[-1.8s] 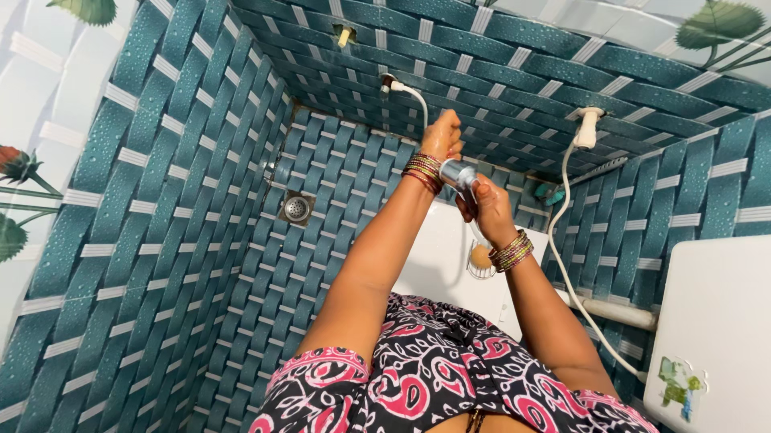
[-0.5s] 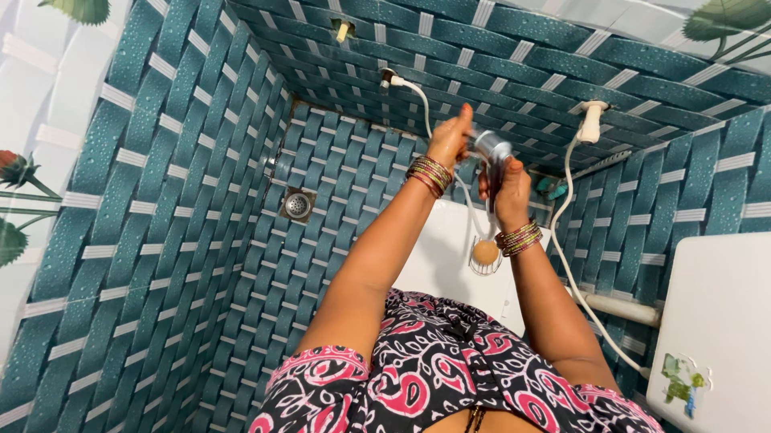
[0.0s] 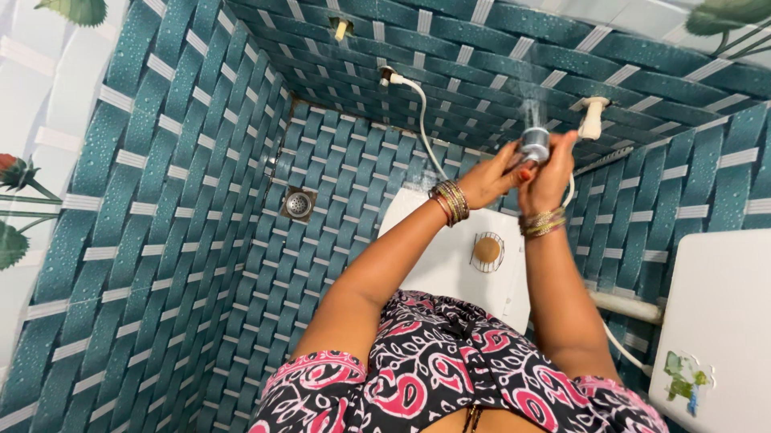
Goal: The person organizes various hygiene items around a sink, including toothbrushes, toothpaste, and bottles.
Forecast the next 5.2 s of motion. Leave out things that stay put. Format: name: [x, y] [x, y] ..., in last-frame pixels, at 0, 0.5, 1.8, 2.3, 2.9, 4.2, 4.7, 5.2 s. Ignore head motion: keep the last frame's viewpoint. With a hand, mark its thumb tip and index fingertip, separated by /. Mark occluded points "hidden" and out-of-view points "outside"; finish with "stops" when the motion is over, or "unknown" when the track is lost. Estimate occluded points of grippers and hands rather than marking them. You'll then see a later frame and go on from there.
chrome hand sprayer with hose: [534, 147] [550, 178] [527, 137] [511, 132] [476, 175] hidden hidden hidden
left hand: [528, 173]/[524, 140] [537, 188]/[531, 179] [511, 164]/[517, 142] [504, 162]/[507, 134] [484, 102]/[498, 91] [488, 157]/[499, 136] [465, 137]/[475, 118] [461, 136]/[468, 117]
right hand: [573, 136]/[542, 136] [558, 125]/[564, 145] [538, 125]/[527, 112] [539, 130]/[524, 121] [472, 205]/[473, 169] outside unknown

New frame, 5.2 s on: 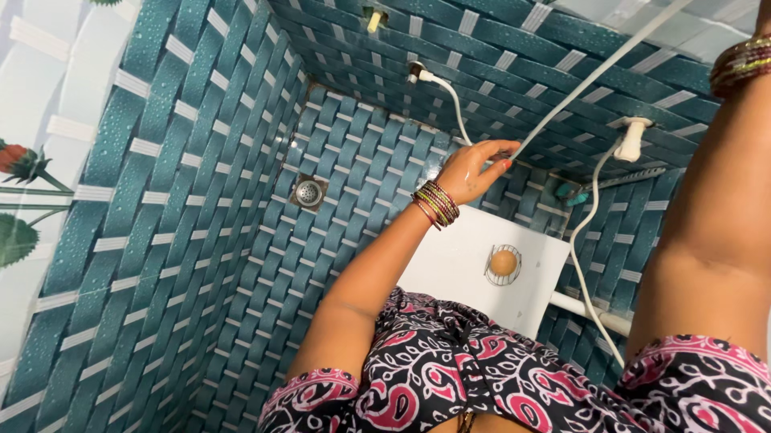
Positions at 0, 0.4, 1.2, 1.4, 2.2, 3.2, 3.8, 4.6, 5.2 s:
wire soap dish with orange soap: [504, 265] [504, 265] [504, 265] [504, 265] [504, 265] [504, 265] [504, 265] [516, 262] [640, 292]
left hand: [507, 164]/[516, 143] [488, 162]/[495, 143] [382, 147]/[379, 129] [375, 150]/[371, 133] [379, 159]/[374, 144] [413, 175]/[410, 160] [484, 239]/[489, 229] [503, 273]/[503, 258] [574, 302]/[576, 301]
right hand: [743, 11]/outside [668, 20]/[677, 5] [416, 95]/[417, 91] [418, 100]/[417, 85] [425, 111]/[419, 88] [435, 174]/[433, 160] [534, 261]/[540, 254] [498, 267]/[545, 258] [607, 302]/[697, 281]

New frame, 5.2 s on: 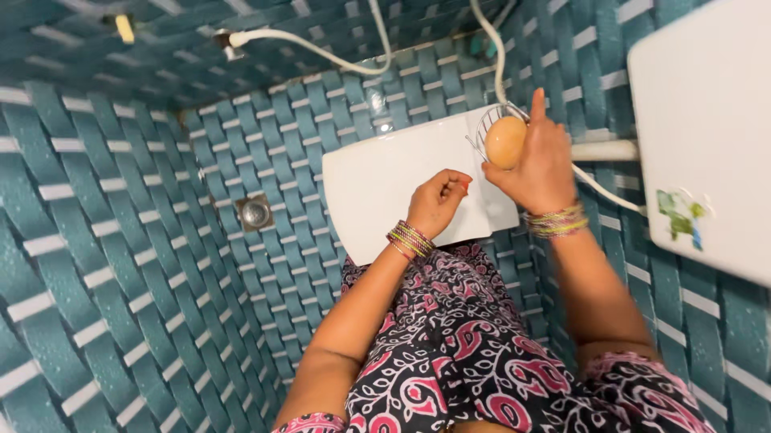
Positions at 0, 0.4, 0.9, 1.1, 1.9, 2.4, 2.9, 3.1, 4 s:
wire soap dish with orange soap: [504, 140] outside outside outside outside hidden hidden hidden hidden
left hand: [464, 185]/[468, 181] [579, 225]/[584, 210] [687, 251]/[694, 230] outside outside [616, 251]/[614, 201] [425, 369]/[403, 371] outside outside
right hand: [487, 167]/[548, 90] outside outside outside outside [650, 231]/[645, 215] [422, 366]/[414, 362] outside outside

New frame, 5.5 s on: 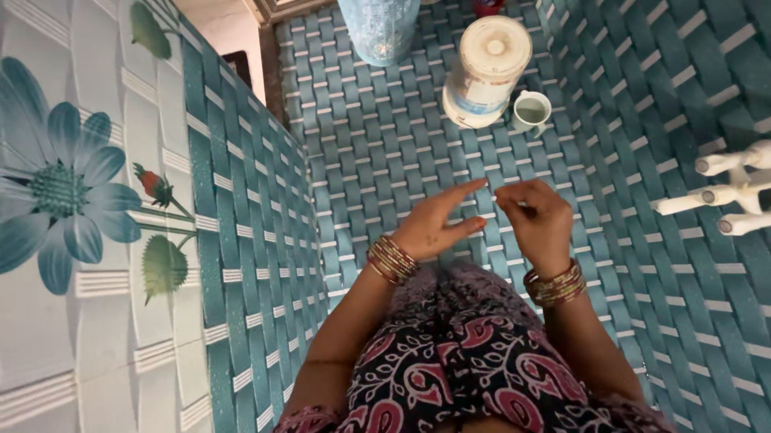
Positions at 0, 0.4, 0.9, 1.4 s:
left hand: [484, 226]/[484, 181] [468, 148]/[467, 109] outside outside
right hand: [502, 198]/[502, 193] [486, 118]/[485, 111] outside outside

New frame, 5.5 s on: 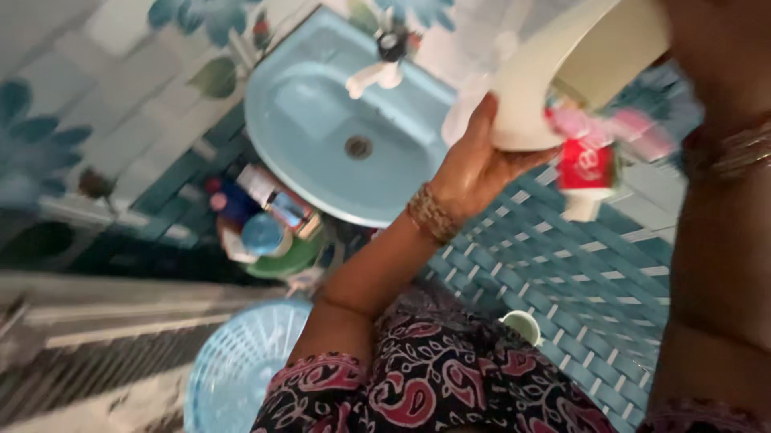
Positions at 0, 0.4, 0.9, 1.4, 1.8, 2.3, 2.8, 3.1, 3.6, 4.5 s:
cream plastic toothbrush holder: [566, 72] [405, 162] [375, 166] [376, 156] [373, 156] [355, 133] [354, 121] [354, 121] [354, 121] [348, 109]
bunch of toothbrushes and toothpaste: [590, 147] [374, 182] [339, 166] [343, 147] [306, 143] [295, 146] [316, 147] [324, 146] [318, 151] [315, 156]
small orange-handled scissors: hidden hidden hidden hidden [361, 159] [340, 132] [338, 120] [338, 120] [338, 120] [341, 96]
left hand: [487, 95]/[527, 89] [363, 195]/[376, 180] [375, 179]/[355, 157] [359, 143]/[356, 140] [305, 130]/[309, 122] [286, 135]/[290, 131] [306, 135]/[309, 131] [314, 132]/[318, 132] [304, 135]/[309, 133] [299, 139]/[299, 138]
right hand: [609, 10]/[606, 11] [438, 122]/[440, 126] [411, 146]/[416, 155] [398, 154]/[400, 145] [400, 155]/[405, 148] [385, 136]/[392, 133] [388, 104]/[401, 92] [371, 44]/[403, 19] [380, 56]/[386, 56] [373, 136]/[380, 128]

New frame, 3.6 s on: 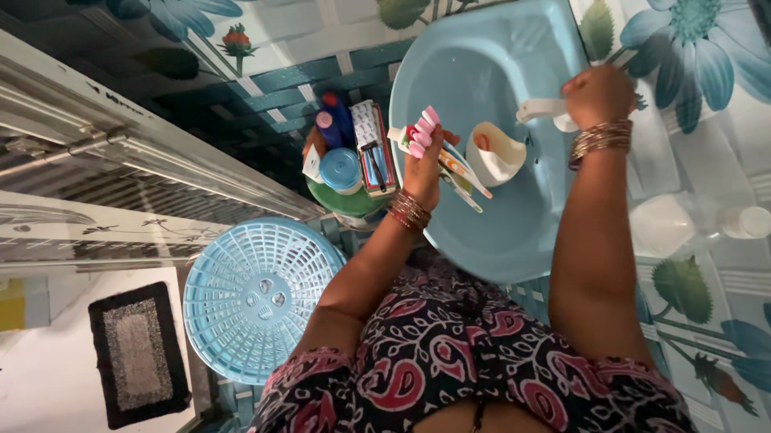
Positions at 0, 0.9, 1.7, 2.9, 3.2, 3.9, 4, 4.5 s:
cream plastic toothbrush holder: [495, 154] [499, 133] [480, 145] [478, 137] [499, 141] [500, 131] [487, 134] [488, 129]
bunch of toothbrushes and toothpaste: [440, 154] [433, 151] [427, 150] [432, 154] [432, 154] [432, 158] [430, 157] [414, 150]
small orange-handled scissors: [482, 141] [503, 116] hidden hidden hidden hidden hidden hidden
left hand: [438, 130]/[444, 130] [431, 126]/[432, 123] [426, 117]/[428, 119] [431, 121]/[435, 123] [430, 121]/[431, 124] [430, 125]/[433, 126] [430, 124]/[432, 127] [408, 116]/[413, 118]
right hand: [572, 93]/[578, 97] [501, 170]/[514, 166] [526, 163]/[510, 166] [506, 173]/[502, 172] [513, 176]/[518, 175] [523, 166]/[528, 164] [525, 163]/[528, 161] [525, 171]/[503, 168]

